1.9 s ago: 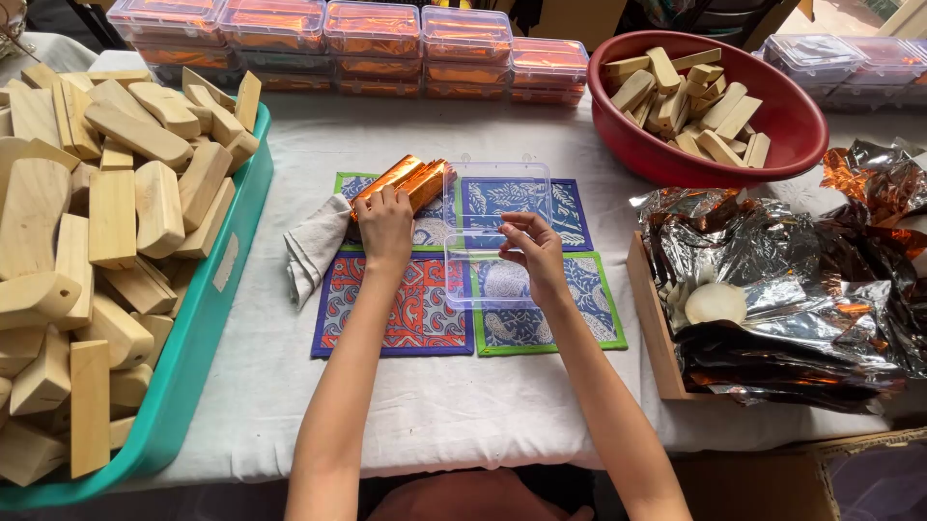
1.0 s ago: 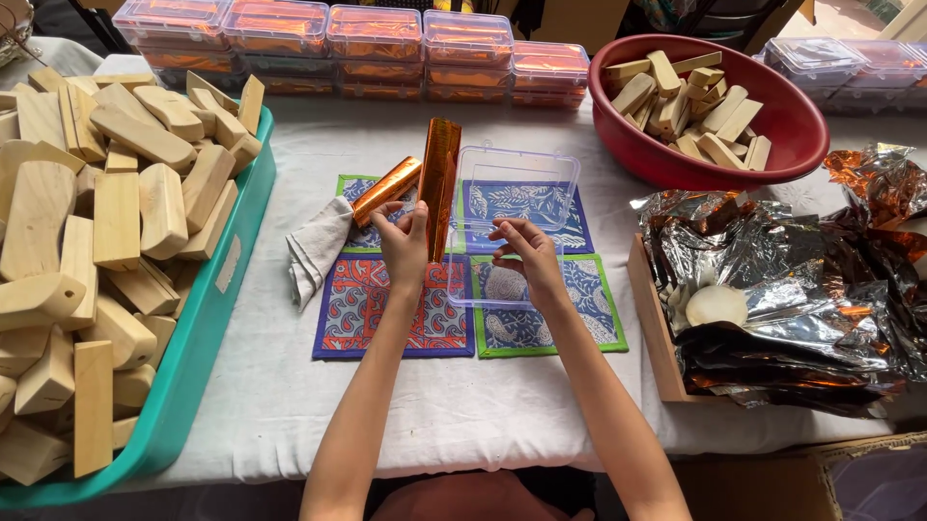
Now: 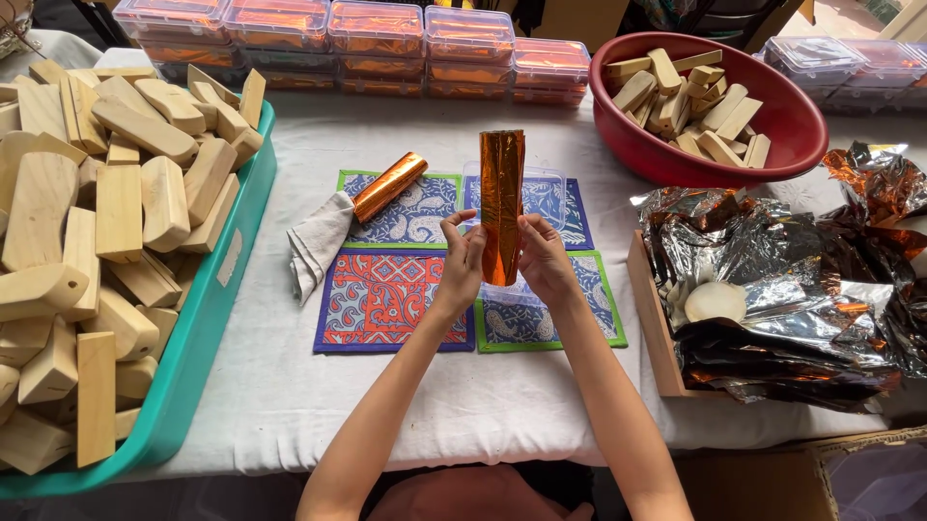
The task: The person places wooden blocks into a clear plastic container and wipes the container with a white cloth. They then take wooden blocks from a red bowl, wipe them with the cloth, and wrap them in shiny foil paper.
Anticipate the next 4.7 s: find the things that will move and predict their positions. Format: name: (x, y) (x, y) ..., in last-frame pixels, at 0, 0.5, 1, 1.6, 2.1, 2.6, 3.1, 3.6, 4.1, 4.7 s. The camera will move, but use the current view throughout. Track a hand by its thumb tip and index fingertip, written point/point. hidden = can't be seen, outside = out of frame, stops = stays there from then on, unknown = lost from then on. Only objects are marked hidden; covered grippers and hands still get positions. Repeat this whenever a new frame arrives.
clear plastic container with hinged lid: (519, 260) (519, 260) (512, 258) (515, 266) (510, 266) (492, 257) (491, 257) (492, 260) (491, 261) (489, 254)
copper foil-wrapped block: (501, 207) (489, 214) (508, 254) (517, 279) (517, 281) (499, 266) (498, 267) (489, 271) stops
left hand: (479, 227)/(475, 217) (479, 221)/(462, 203) (478, 225)/(468, 220) (508, 271)/(501, 266) (517, 314)/(485, 287) (498, 293)/(469, 259) (498, 298)/(472, 260) (450, 259)/(441, 219) (445, 278)/(441, 225) (409, 202)/(390, 182)
right hand: (524, 221)/(519, 223) (515, 224)/(509, 224) (525, 243)/(523, 242) (522, 267)/(523, 267) (518, 262)/(515, 247) (527, 268)/(522, 255) (502, 261)/(503, 245) (500, 290)/(497, 259) (499, 292)/(497, 262) (494, 287)/(497, 254)

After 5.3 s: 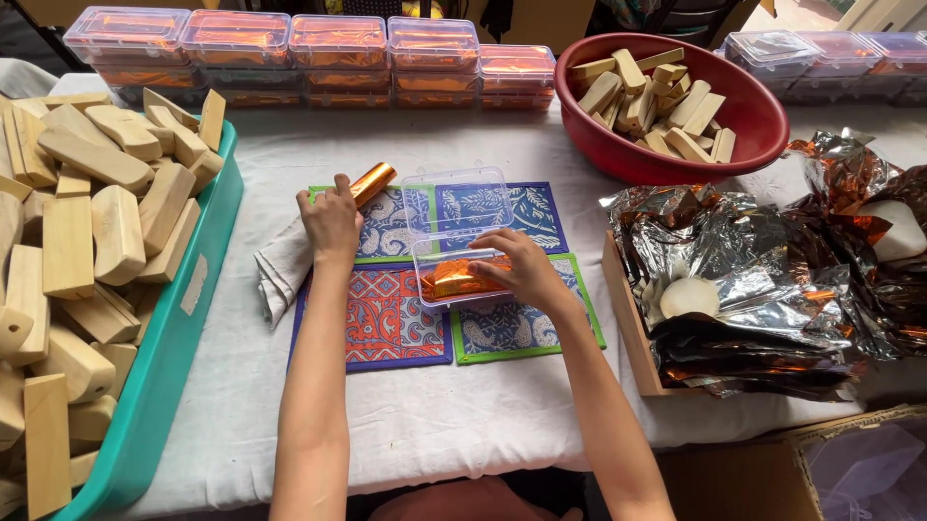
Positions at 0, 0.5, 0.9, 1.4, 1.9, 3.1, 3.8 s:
copper foil-wrapped block: (359, 194) (361, 195) (348, 182) (450, 177) (483, 216) (463, 258) (468, 257)
left hand: (352, 219)/(333, 181) (357, 222)/(338, 193) (346, 202)/(321, 179) (442, 201)/(412, 191) (482, 243)/(448, 216) (454, 268)/(453, 244) (445, 261)/(439, 252)
right hand: (469, 270)/(470, 249) (469, 268)/(469, 248) (466, 268)/(468, 247) (493, 223)/(494, 198) (489, 225)/(477, 222) (480, 256)/(469, 238) (499, 252)/(491, 242)

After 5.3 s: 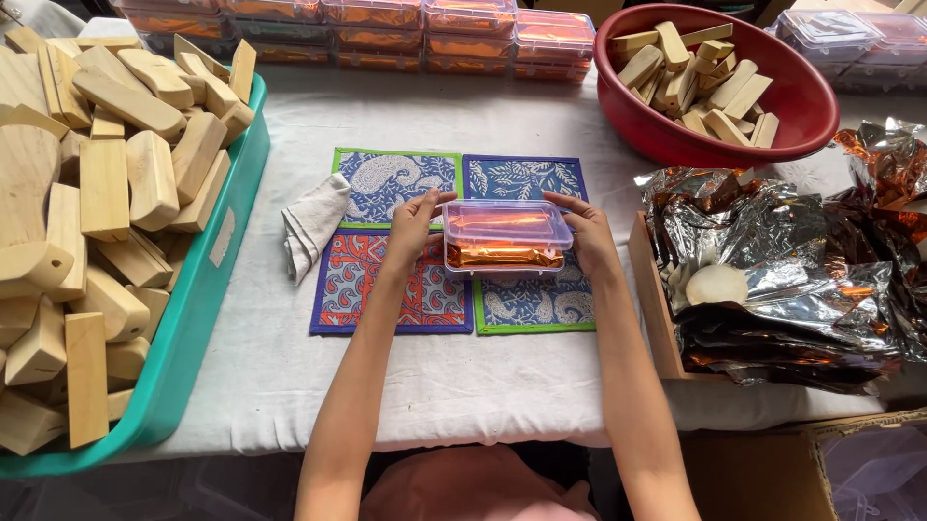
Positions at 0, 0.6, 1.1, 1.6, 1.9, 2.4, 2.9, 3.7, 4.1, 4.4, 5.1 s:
clear plastic container with hinged lid: (504, 237) (503, 238) (506, 238) (505, 239) (505, 238) (504, 238) (501, 237) (500, 231) (492, 214) (484, 206) (482, 207)
left hand: (435, 190)/(453, 190) (465, 228)/(456, 198) (477, 236)/(484, 217) (492, 288)/(487, 217) (490, 287)/(489, 216) (489, 288)/(486, 219) (489, 291)/(486, 218) (493, 279)/(503, 226) (488, 245)/(493, 200) (482, 235)/(478, 188) (482, 235)/(479, 187)
right hand: (556, 216)/(546, 195) (544, 214)/(546, 192) (540, 217)/(517, 206) (529, 222)/(514, 206) (520, 239)/(516, 207) (534, 298)/(515, 213) (528, 289)/(514, 217) (526, 280)/(517, 212) (512, 251)/(527, 176) (499, 231)/(496, 191) (503, 226)/(493, 200)

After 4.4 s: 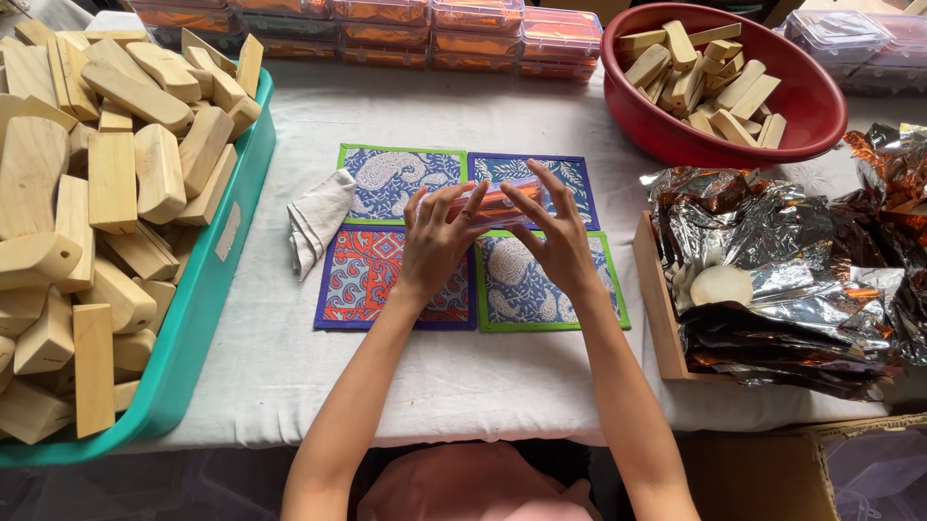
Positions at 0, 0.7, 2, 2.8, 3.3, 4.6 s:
clear plastic container with hinged lid: (490, 205) (488, 206) (502, 227) (502, 224) hidden (497, 221)
white cloth: (319, 219) (319, 219) (392, 177) (498, 257) (507, 234) (518, 214)
left hand: (487, 234)/(484, 187) (487, 235)/(485, 186) (386, 194)/(393, 171) (498, 242)/(503, 212) (490, 236)/(481, 202) (460, 220)/(439, 196)
right hand: (504, 231)/(502, 190) (508, 226)/(499, 199) (538, 206)/(540, 198) (514, 219)/(509, 209) (544, 195)/(555, 168) (510, 212)/(529, 181)

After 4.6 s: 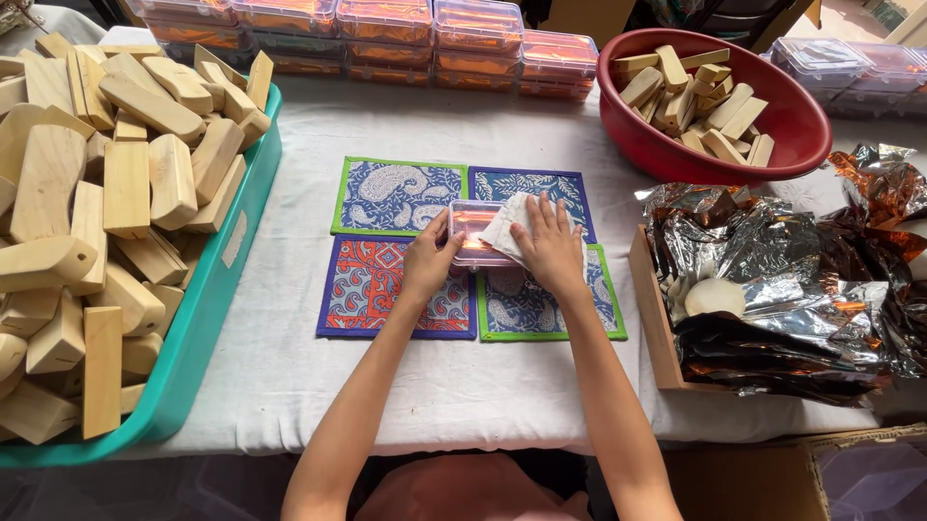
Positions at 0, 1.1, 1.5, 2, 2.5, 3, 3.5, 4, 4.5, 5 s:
clear plastic container with hinged lid: (500, 234) (506, 242) (503, 240) (491, 208) (509, 243) (471, 206) (517, 251) stops
white cloth: (521, 227) (512, 238) (519, 216) (544, 218) (538, 209) (523, 220) (538, 232) (505, 250) (535, 228) (498, 245)
left hand: (464, 232)/(444, 209) (455, 222)/(459, 206) (457, 219)/(453, 207) (430, 216)/(437, 209) (487, 240)/(481, 232) (418, 210)/(441, 209) (498, 259)/(456, 213) (498, 285)/(456, 208) (506, 289)/(459, 207) (495, 283)/(455, 207)
right hand: (513, 226)/(531, 196) (466, 250)/(477, 204) (521, 218)/(551, 179) (553, 207)/(545, 196) (550, 207)/(539, 195) (534, 212)/(516, 214) (524, 236)/(532, 208) (475, 276)/(465, 247) (527, 240)/(539, 209) (475, 266)/(466, 244)

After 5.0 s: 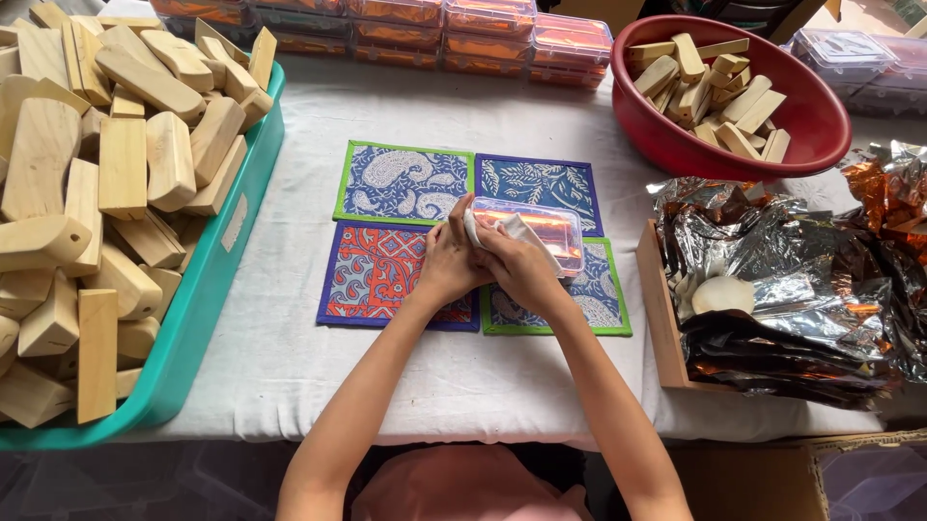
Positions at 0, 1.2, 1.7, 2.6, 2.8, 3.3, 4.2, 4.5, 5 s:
clear plastic container with hinged lid: (526, 239) (520, 239) (530, 235) (521, 189) (501, 206) (536, 161) (606, 13) (604, 12) (598, 13)
white cloth: (507, 236) (320, 228) (334, 223) stops
left hand: (502, 274)/(464, 196) (350, 215)/(332, 176) (485, 232)/(473, 208) (499, 225)/(473, 187) (465, 211)/(465, 188) (457, 203)/(435, 184) (548, 314)/(547, 290) (539, 298)/(543, 290) (536, 299)/(537, 296)
right hand: (483, 256)/(474, 234) (562, 219)/(572, 204) (572, 203)/(585, 209) (564, 205)/(555, 190) (546, 215)/(539, 202) (573, 178)/(565, 180) (608, 22)/(629, 47) (608, 19)/(666, 24) (609, 10)/(658, 24)

